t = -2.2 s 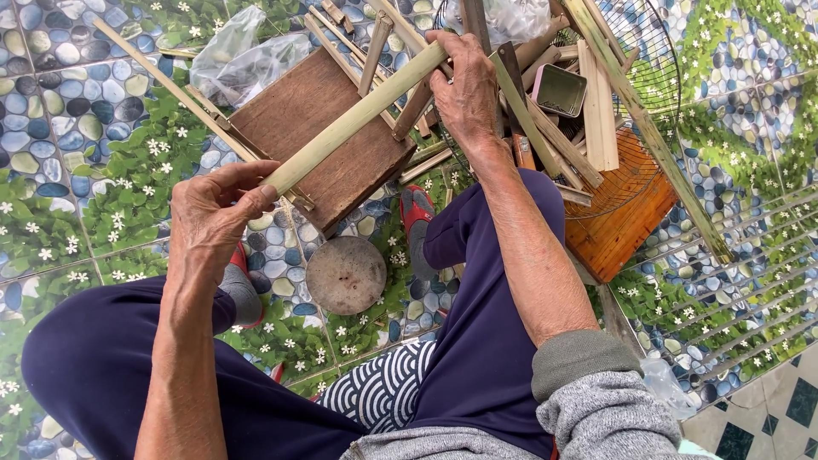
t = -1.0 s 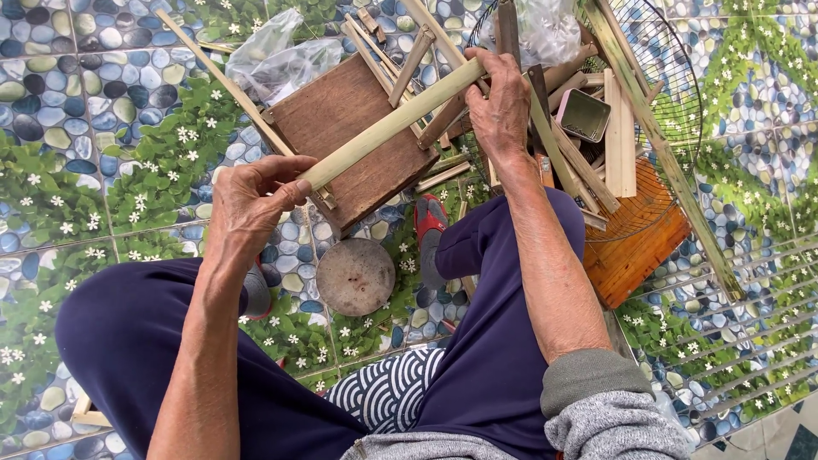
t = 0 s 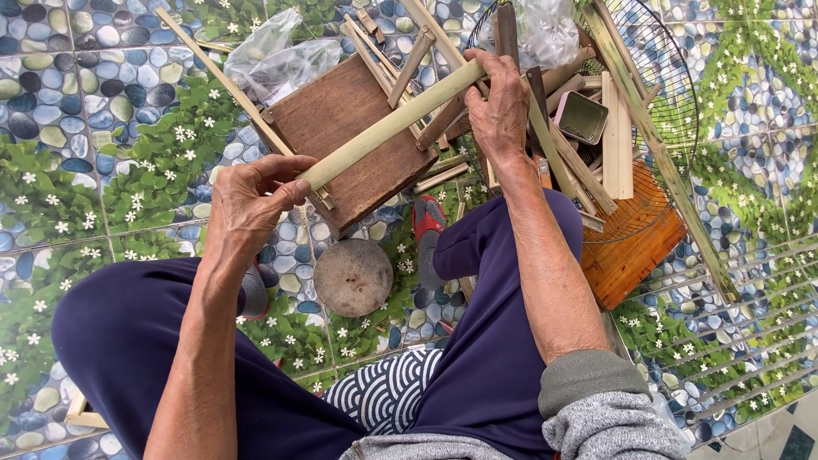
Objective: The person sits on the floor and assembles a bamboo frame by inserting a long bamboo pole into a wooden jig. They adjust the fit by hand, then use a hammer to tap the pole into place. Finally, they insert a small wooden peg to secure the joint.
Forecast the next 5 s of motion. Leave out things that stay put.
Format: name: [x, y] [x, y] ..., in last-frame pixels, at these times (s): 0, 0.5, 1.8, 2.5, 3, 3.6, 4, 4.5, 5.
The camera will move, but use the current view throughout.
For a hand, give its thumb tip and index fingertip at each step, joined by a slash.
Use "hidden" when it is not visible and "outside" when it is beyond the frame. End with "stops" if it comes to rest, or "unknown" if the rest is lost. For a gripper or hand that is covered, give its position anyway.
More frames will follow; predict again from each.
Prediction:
left hand: [313, 189]/[311, 163] [313, 188]/[310, 165] [311, 189]/[309, 163] [313, 187]/[312, 162] [310, 187]/[311, 163] [304, 177]/[305, 153] [304, 186]/[307, 162] [305, 188]/[292, 131] [304, 184]/[252, 100]

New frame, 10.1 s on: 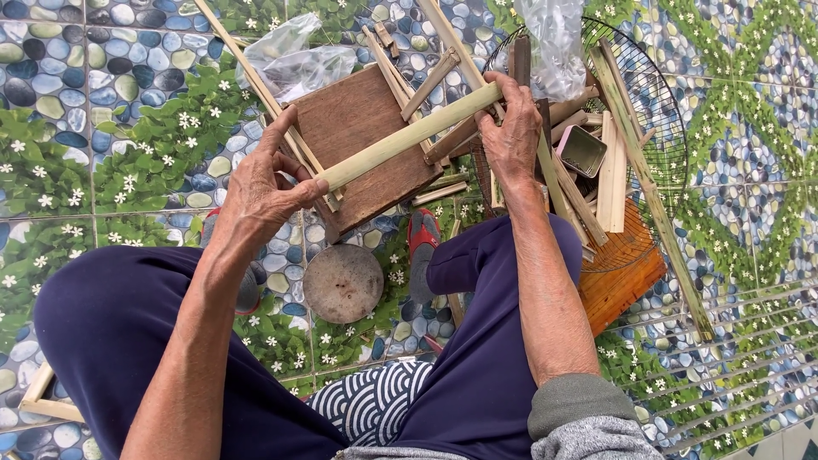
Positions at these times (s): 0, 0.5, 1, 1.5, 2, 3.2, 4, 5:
right hand: [480, 114]/[487, 75] [480, 112]/[487, 77] [484, 107]/[486, 73] [487, 108]/[497, 62] [489, 107]/[489, 74] stops

